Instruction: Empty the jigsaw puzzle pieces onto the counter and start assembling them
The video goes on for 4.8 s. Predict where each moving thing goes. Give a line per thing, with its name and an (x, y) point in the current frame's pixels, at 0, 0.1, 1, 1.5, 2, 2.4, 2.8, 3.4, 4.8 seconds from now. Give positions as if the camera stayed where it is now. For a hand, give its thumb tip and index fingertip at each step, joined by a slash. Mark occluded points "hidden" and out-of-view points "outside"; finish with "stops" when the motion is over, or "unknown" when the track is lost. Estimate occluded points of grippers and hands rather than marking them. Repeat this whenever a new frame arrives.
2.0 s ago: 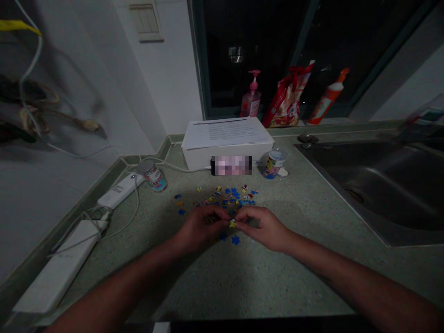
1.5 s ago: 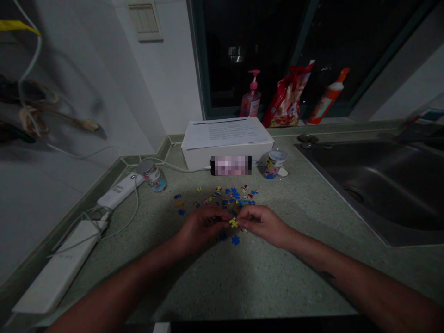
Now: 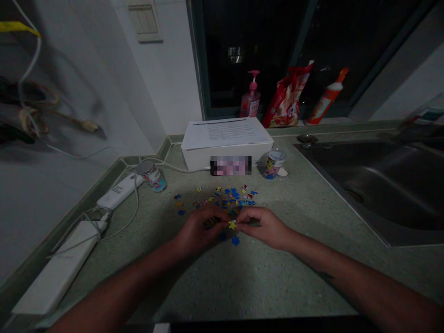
yellow puzzle piece: (232, 225) (232, 225) (233, 225) (233, 225) (183, 186) (180, 190) (181, 192) hidden (181, 191)
left hand: (227, 223)/(229, 224) (227, 223)/(227, 225) (228, 225)/(229, 228) (228, 226)/(228, 226) (181, 187)/(182, 186) (177, 189)/(179, 189) (177, 189)/(179, 191) (192, 200)/(196, 199) (203, 207)/(205, 206)
right hand: (233, 227)/(235, 229) (233, 227)/(235, 228) (235, 225)/(236, 227) (234, 228)/(237, 231) (239, 220)/(236, 223) (241, 216)/(239, 221) stops

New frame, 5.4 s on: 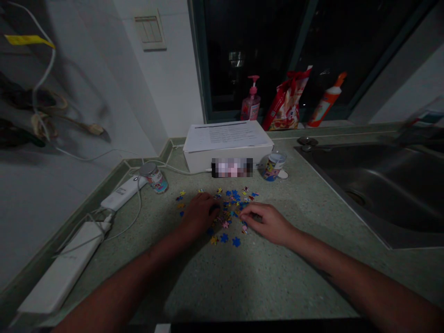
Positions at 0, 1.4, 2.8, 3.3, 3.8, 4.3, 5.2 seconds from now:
blue puzzle piece: (216, 208) (194, 187) (171, 199) stops
yellow patterned puzzle piece: (220, 191) (220, 191) (220, 191) (220, 191) (219, 190) (220, 190) (205, 187)
left hand: (216, 209)/(220, 208) (194, 189)/(190, 190) (165, 199)/(169, 201) (210, 195)/(213, 194) (216, 190)/(219, 188) (217, 192)/(221, 189) (202, 187)/(203, 187)
right hand: (242, 217)/(240, 221) (248, 209)/(245, 213) (252, 202)/(247, 205) stops

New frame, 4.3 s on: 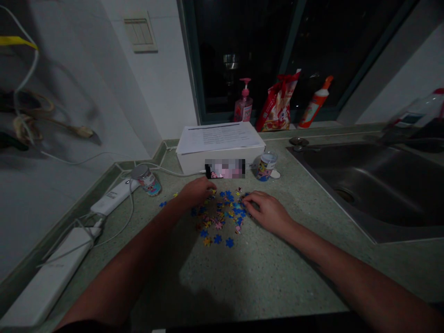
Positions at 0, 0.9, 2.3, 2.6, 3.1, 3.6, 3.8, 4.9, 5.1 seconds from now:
yellow patterned puzzle piece: (214, 191) (199, 189) hidden hidden (161, 213) stops
blue puzzle piece: hidden hidden hidden hidden (209, 208) (199, 206) (163, 202) (165, 219) (165, 219)
left hand: (211, 193)/(215, 190) (195, 189)/(197, 189) (177, 199)/(178, 199) (188, 205)/(191, 205) (206, 209)/(208, 210) (193, 211)/(195, 211) (163, 200)/(165, 202) (170, 204)/(172, 204) (184, 203)/(186, 203)
right hand: (246, 203)/(242, 206) (246, 203)/(243, 206) (230, 199)/(226, 197) (232, 198)/(228, 199) (219, 212)/(216, 213) (216, 216)/(215, 215) (228, 205)/(226, 205) (230, 207)/(230, 202) (230, 206)/(230, 204)

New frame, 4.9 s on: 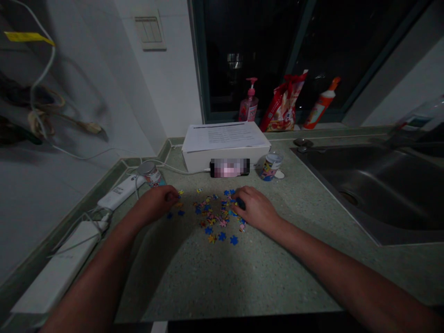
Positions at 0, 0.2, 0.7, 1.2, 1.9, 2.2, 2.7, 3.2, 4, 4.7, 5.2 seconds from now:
dark multicolored puzzle piece: hidden hidden hidden hidden (236, 200) (230, 202) (217, 214) (177, 195) hidden hidden hidden
left hand: (175, 200)/(177, 201) (189, 200)/(191, 200) (205, 210)/(207, 209) (206, 210)/(208, 209) (208, 212)/(209, 211) (209, 213)/(211, 211) (210, 214)/(214, 214) (174, 194)/(178, 197) (181, 197)/(183, 196) (208, 206)/(209, 205) (210, 212)/(212, 215)
right hand: (234, 206)/(234, 201) (234, 204)/(234, 203) (235, 204)/(235, 203) (238, 205)/(236, 202) (238, 206)/(236, 205) (235, 207)/(233, 209) (223, 218)/(218, 215) (237, 200)/(232, 201) (226, 204)/(225, 201) (223, 208)/(221, 205) (218, 214)/(217, 211)

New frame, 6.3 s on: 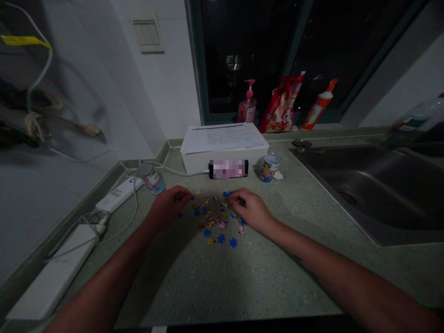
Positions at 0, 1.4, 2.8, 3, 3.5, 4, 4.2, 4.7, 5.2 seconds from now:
blue-backed puzzle piece: (193, 197) (174, 204) hidden hidden hidden hidden hidden (172, 205) hidden
blue-backed puzzle piece: hidden hidden hidden hidden (229, 202) (230, 198) (228, 200) (216, 212) (205, 206)
left hand: (189, 197)/(190, 197) (171, 201)/(173, 204) (192, 202)/(194, 202) (192, 202)/(194, 203) (192, 202)/(195, 203) (193, 203)/(196, 203) (195, 203)/(197, 205) (211, 218)/(215, 216) (202, 205)/(203, 205)
right hand: (231, 201)/(228, 202) (229, 200)/(226, 195) (229, 203)/(224, 203) (229, 204)/(225, 203) (230, 204)/(227, 200) (232, 205)/(229, 203) (233, 205)/(229, 206) (220, 214)/(218, 212) (230, 204)/(224, 202)

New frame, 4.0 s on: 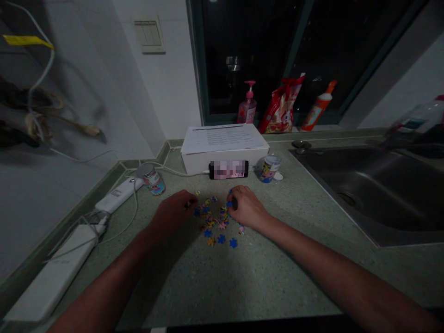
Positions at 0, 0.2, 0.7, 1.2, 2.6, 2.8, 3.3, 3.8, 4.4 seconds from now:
blue-backed puzzle piece: (230, 199) (228, 201) (217, 212) (205, 206) (186, 195) (186, 194) hidden hidden hidden
left hand: (193, 204)/(196, 204) (195, 204)/(197, 205) (212, 219)/(215, 216) (203, 206)/(203, 206) (183, 196)/(185, 194) (185, 195)/(186, 194) (194, 199)/(197, 198) (197, 202)/(201, 201) (198, 202)/(202, 202)
right hand: (232, 205)/(229, 203) (233, 206)/(229, 206) (220, 215)/(219, 212) (230, 204)/(224, 203) (246, 189)/(243, 189) (236, 193)/(233, 192) (233, 194)/(228, 190) stops

